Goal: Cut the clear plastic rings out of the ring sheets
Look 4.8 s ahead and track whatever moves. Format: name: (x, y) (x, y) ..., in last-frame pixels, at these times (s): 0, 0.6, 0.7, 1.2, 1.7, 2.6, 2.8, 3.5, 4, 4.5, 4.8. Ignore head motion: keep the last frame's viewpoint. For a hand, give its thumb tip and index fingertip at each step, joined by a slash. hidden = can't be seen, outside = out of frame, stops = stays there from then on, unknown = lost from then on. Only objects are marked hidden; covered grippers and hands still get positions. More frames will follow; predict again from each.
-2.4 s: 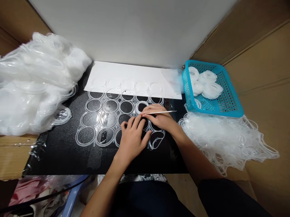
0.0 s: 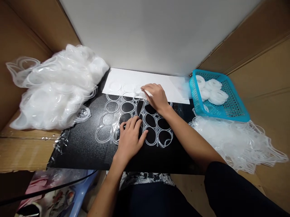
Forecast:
white-handled craft knife: (148, 93) (149, 80) (153, 84) (142, 78) (129, 69) (162, 129) (197, 153) outside outside outside outside
bunch of cut clear rings: (140, 92) (138, 90) (139, 93) (133, 88) (128, 80) (143, 156) (141, 160) (142, 184) (149, 196) (154, 203) (153, 203)
left hand: (146, 130)/(143, 121) (145, 131)/(143, 123) (144, 130)/(143, 123) (151, 127)/(146, 113) (151, 128)/(145, 113) (131, 139)/(144, 129) (132, 147)/(143, 136) (131, 167)/(145, 156) (136, 177)/(150, 163) (137, 186)/(150, 161) (134, 187)/(149, 162)
right hand: (144, 90)/(139, 91) (138, 86)/(135, 88) (139, 90)/(136, 94) (130, 82)/(127, 85) (123, 75)/(122, 78) (143, 147)/(140, 148) (156, 153)/(147, 151) (155, 206)/(148, 206) outside outside outside

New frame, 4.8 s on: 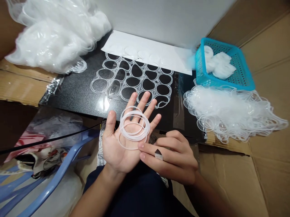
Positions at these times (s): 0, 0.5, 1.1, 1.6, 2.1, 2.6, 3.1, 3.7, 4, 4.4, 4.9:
white-handled craft knife: (159, 157) (159, 161) (156, 168) (179, 126) (161, 157) (153, 130) (196, 106) (236, 58) (234, 61) (225, 74) (178, 103)
bunch of cut clear rings: (134, 127) (134, 128) (134, 131) (138, 125) (134, 126) (142, 126) (179, 104) (219, 59) (218, 63) (209, 64) (209, 64)
left hand: (116, 105)/(136, 92) (114, 106)/(137, 92) (111, 110)/(133, 94) (130, 111)/(139, 102) (123, 113)/(138, 103) (134, 111)/(150, 112) (195, 87)/(199, 88) (192, 114)/(194, 111) (191, 125)/(195, 122) (190, 125)/(194, 122) (140, 96)/(144, 88)
right hand: (146, 151)/(141, 160) (147, 154)/(142, 161) (145, 161)/(141, 165) (156, 111)/(148, 106) (146, 140)/(141, 137) (147, 118)/(146, 120) (192, 90)/(186, 91) (227, 61)/(226, 61) (224, 64)/(222, 63) (213, 77)/(211, 76) (168, 93)/(164, 93)

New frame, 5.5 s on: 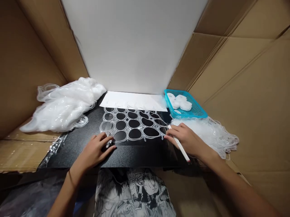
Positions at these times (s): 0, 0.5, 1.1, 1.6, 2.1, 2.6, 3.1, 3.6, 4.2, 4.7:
white-handled craft knife: (179, 144) (190, 163) (135, 120) (136, 125) (130, 122) (122, 112) (123, 123) (122, 134) (116, 98) (122, 113)
clear plastic ring sheet: (131, 122) (138, 133) (138, 134) (138, 133) (138, 132) (135, 131) (138, 132) stops
few thin clear rings: hidden hidden hidden hidden hidden hidden hidden hidden (113, 100) (110, 119)
left hand: (115, 146)/(115, 140) (114, 163)/(115, 156) (129, 146)/(128, 138) (131, 145)/(130, 136) (132, 146)/(131, 138) (120, 145)/(120, 137) (115, 146)/(114, 139) (118, 145)/(116, 136) (117, 145)/(115, 138) (120, 134)/(118, 128)
right hand: (166, 135)/(168, 137) (176, 153)/(170, 142) (126, 128)/(125, 131) (126, 131)/(124, 134) (126, 118)/(122, 118) (113, 117)/(111, 120) (113, 130)/(111, 133) (112, 134)/(109, 136) (111, 100)/(109, 102) (114, 119)/(112, 123)

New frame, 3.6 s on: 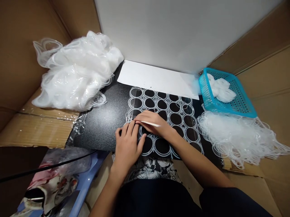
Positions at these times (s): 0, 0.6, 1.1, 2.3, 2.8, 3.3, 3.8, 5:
white-handled craft knife: (149, 124) (142, 74) (149, 96) (146, 104) (148, 96) (150, 96) (149, 97) (151, 61)
few thin clear rings: hidden (138, 77) (134, 103) (133, 101) (133, 102) (133, 101) (133, 101) (145, 61)
left hand: (143, 134)/(139, 123) (143, 135)/(139, 126) (144, 122)/(141, 113) (145, 120)/(140, 112) (143, 120)/(140, 113) stops
right hand: (137, 122)/(133, 123) (136, 76)/(132, 79) (138, 103)/(135, 107) (137, 102)/(132, 103) (137, 104)/(134, 108) (138, 102)/(135, 105) (138, 104)/(136, 108) (140, 65)/(137, 67)

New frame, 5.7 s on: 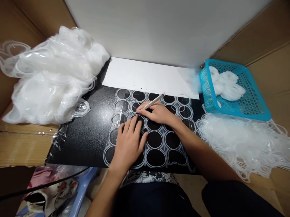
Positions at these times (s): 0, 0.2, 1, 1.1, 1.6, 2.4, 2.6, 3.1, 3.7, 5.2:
white-handled craft knife: (151, 103) (151, 112) (160, 90) (162, 87) (169, 103) (167, 99) (169, 103) (168, 106) (170, 107) (154, 76)
few thin clear rings: (135, 108) (135, 108) (147, 94) (149, 92) (153, 108) (152, 104) (153, 109) (152, 110) (152, 110) (151, 81)
left hand: (146, 132)/(142, 121) (146, 129)/(143, 118) (144, 129)/(140, 120) (143, 129)/(140, 121) (160, 132)/(157, 122) stops

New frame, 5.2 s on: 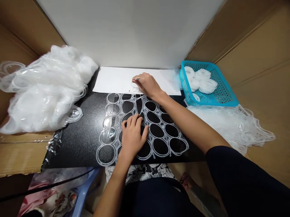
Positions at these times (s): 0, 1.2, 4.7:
white-handled craft knife: (137, 79) (131, 83) (169, 133)
clear plastic ring sheet: (140, 124) (140, 123) (142, 134)
few thin clear rings: (135, 83) (127, 91) hidden
left hand: (147, 126)/(144, 120) (145, 126)/(143, 119) (152, 130)/(147, 121)
right hand: (133, 79)/(133, 85) (125, 91)/(125, 94) (164, 124)/(156, 121)

